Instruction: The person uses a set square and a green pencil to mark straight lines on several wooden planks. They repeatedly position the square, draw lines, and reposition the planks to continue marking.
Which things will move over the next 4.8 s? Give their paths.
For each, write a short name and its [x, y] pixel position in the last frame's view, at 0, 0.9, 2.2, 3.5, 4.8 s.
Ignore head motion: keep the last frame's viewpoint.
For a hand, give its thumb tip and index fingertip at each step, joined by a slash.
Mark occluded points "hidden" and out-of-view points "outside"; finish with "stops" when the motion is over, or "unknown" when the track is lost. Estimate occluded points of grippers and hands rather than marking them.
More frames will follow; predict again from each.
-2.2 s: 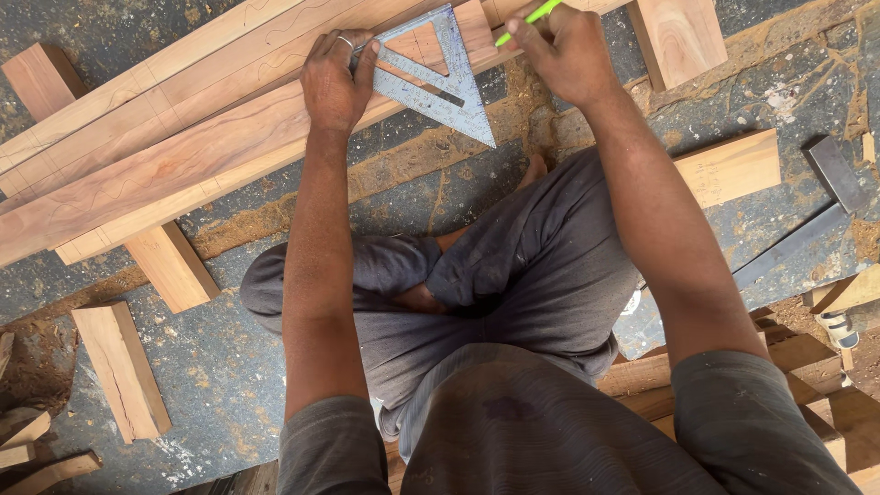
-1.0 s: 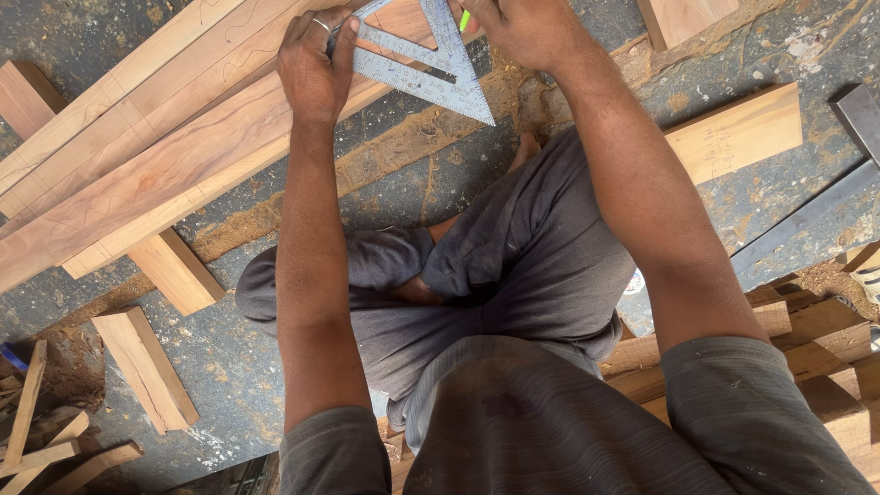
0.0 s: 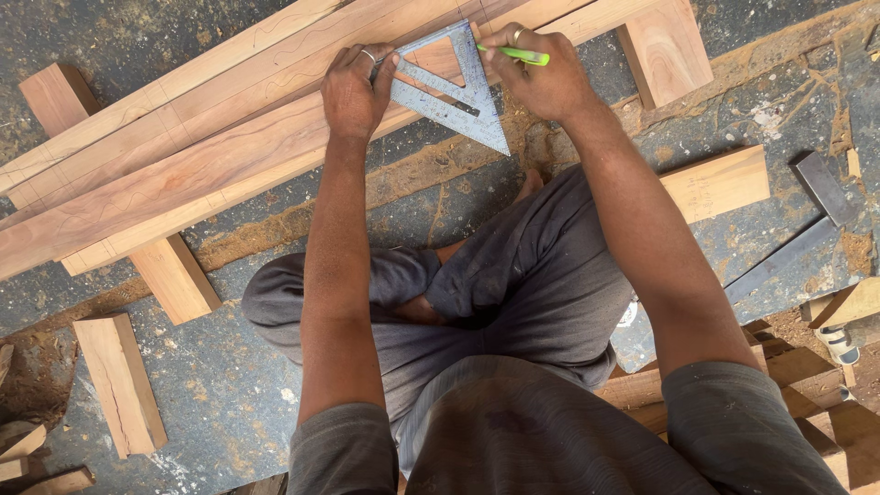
metal triangular set square: [455, 88] [363, 102] [404, 101] [405, 108] [415, 100]
green pencil: [516, 54] [499, 12] [493, 11] [466, 50] [507, 6]
long reddish wooden plank: [231, 155] [204, 165] [194, 183] [222, 172] [222, 172]
left hand: [395, 56]/[388, 53] [295, 85]/[279, 86] [338, 75]/[329, 75] [345, 80]/[336, 80] [354, 72]/[347, 75]
right hand: [495, 52]/[491, 45] [465, 68]/[483, 6] [465, 13]/[449, 11] [446, 44]/[436, 43] [468, 15]/[469, 11]

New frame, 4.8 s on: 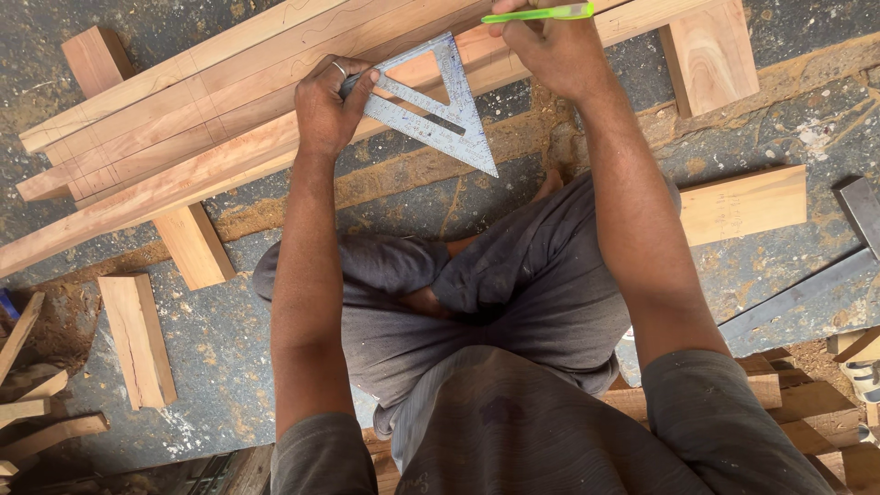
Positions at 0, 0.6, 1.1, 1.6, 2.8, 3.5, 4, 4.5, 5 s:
metal triangular set square: [437, 103] [458, 94] [454, 94] [459, 96] [344, 237] [328, 244] [252, 156] [220, 145] [208, 148]
green pencil: [539, 14] [488, 42] [484, 45] [521, 26] [343, 76] [536, 39] [418, 107] [267, 142] [247, 144]
long reddish wooden plank: [231, 165] [231, 165] [231, 165] [231, 165] [212, 181] [332, 143] [280, 260] [178, 332] [178, 332]
left hand: [376, 71]/[369, 73] [389, 63]/[381, 63] [390, 64]/[382, 65] [396, 66]/[389, 65] [305, 284]/[310, 282] [304, 292]/[300, 276] [302, 206]/[296, 186] [255, 174]/[302, 177] [225, 185]/[277, 199]
right hand: [497, 21]/[499, 16] [498, 23]/[501, 39] [494, 25]/[496, 34] [493, 26]/[493, 29] [333, 117]/[326, 69] [523, 99]/[513, 10] [394, 127]/[389, 75] [264, 156]/[249, 134] [244, 146]/[225, 133]

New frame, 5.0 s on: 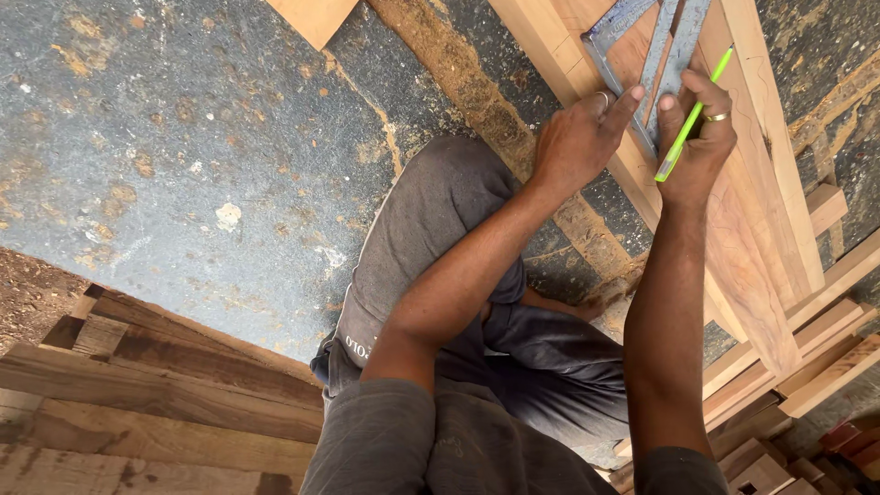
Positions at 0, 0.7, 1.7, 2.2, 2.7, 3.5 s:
metal triangular set square: [649, 48] [647, 65] [627, 82] [624, 70] [639, 67] [648, 68]
green pencil: [693, 115] [695, 111] hidden hidden hidden [738, 75]
left hand: [638, 97]/[599, 141] [636, 91]/[609, 134] [625, 89]/[622, 130] [621, 90]/[618, 130] [625, 93]/[619, 135] [632, 91]/[624, 133]
right hand: [664, 97]/[686, 79] [663, 92]/[688, 67] [647, 30]/[648, 38] [650, 13]/[650, 33] outside/[720, 34] [702, 27]/[718, 24]

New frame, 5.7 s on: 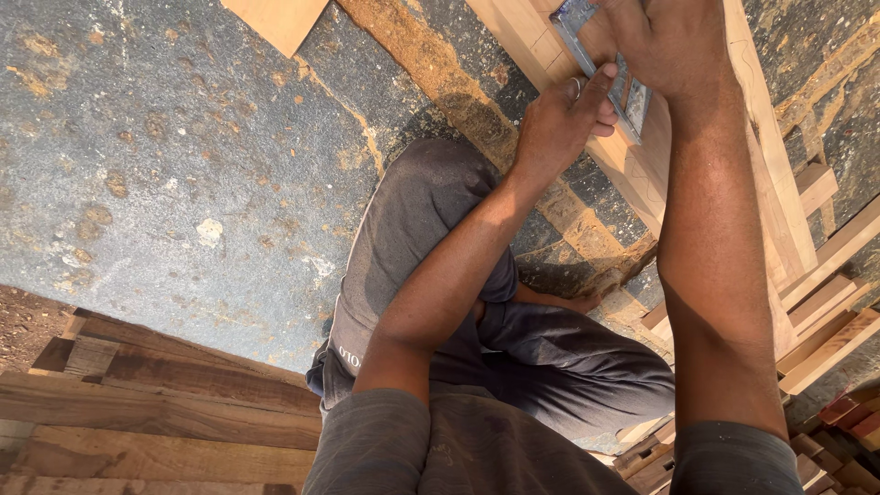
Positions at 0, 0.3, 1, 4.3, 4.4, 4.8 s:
metal triangular set square: [605, 58] [593, 52] [602, 37] [588, 16] [600, 10] [596, 7]
green pencil: hidden hidden [680, 59] hidden hidden [681, 16]
left hand: [610, 73]/[605, 116] [607, 68]/[603, 112] [595, 49]/[590, 90] [593, 37]/[590, 84] [594, 37]/[590, 85] [586, 29]/[588, 71]

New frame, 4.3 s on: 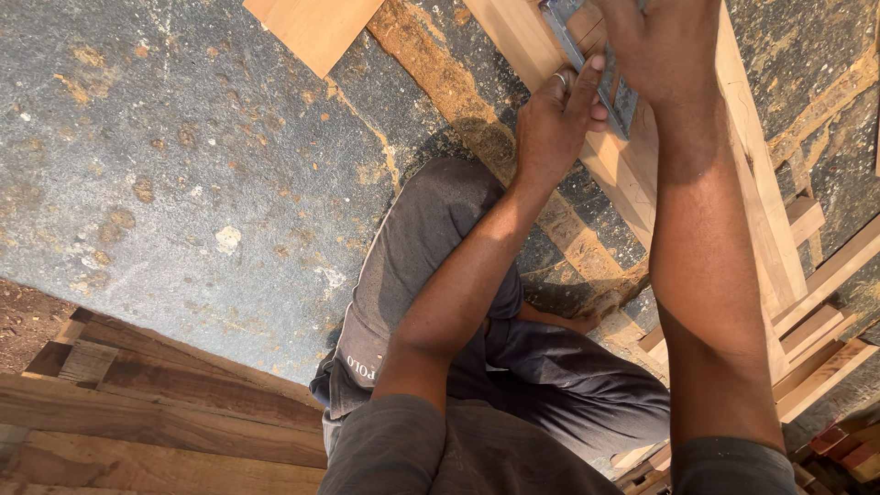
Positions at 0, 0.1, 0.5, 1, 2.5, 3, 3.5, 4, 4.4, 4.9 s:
metal triangular set square: [594, 48] [606, 43] [602, 40] [605, 46] [599, 51] [590, 53] [576, 53] [519, 50] [463, 73] [491, 65]
green pencil: hidden hidden [680, 52] [680, 58] hidden hidden [598, 2] [722, 190] [670, 244] [658, 251]
long reddish wooden plank: [646, 151] [646, 151] [646, 151] [646, 151] [646, 151] [646, 151] [646, 151] [646, 151] [667, 243] [673, 264]
left hand: [599, 67]/[594, 110] [600, 67]/[593, 111] [593, 60]/[591, 98] [596, 57]/[596, 95] [595, 69]/[590, 110] [583, 75]/[579, 117] [583, 77]/[582, 116] [525, 97]/[510, 118] [462, 120]/[453, 125] [481, 111]/[476, 111]

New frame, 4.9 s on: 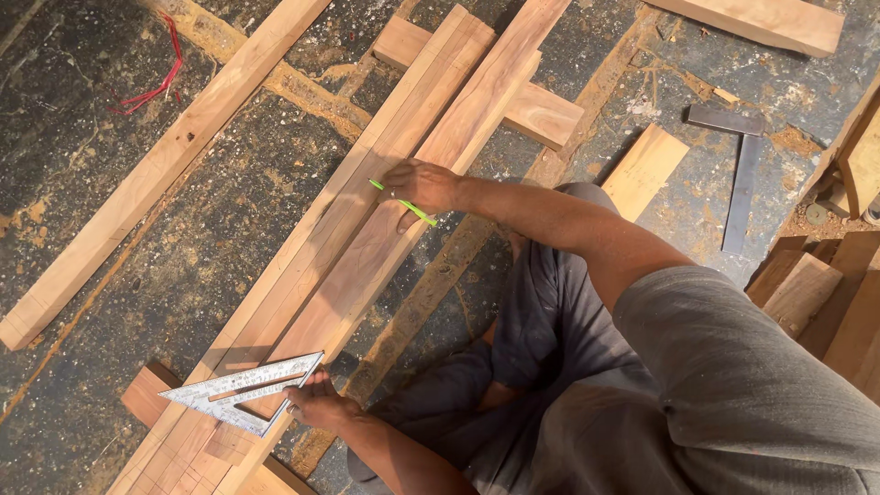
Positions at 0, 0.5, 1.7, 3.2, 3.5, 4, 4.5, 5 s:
metal triangular set square: [250, 391] [256, 407] [182, 391] [173, 396] [172, 399] [173, 393] [155, 408] [146, 420]
green pencil: [403, 202] [394, 211] [270, 342] [97, 448] [108, 443] [108, 394] [194, 357] [183, 373]
long reddish wooden plank: [401, 213] [388, 224] [275, 372] outside stops
left hand: [284, 393]/[292, 380] [293, 408]/[306, 394] [220, 392]/[253, 384] [214, 391]/[250, 379] [212, 395]/[250, 382] [216, 391]/[254, 385] [190, 418]/[226, 406] [180, 428]/[215, 412]
right hand: [404, 233]/[382, 199] [408, 226]/[382, 202] [269, 364]/[246, 353] [122, 473]/[124, 453] [137, 471]/[140, 451] [101, 420]/[105, 414] [189, 379]/[179, 373] [180, 392]/[169, 387]

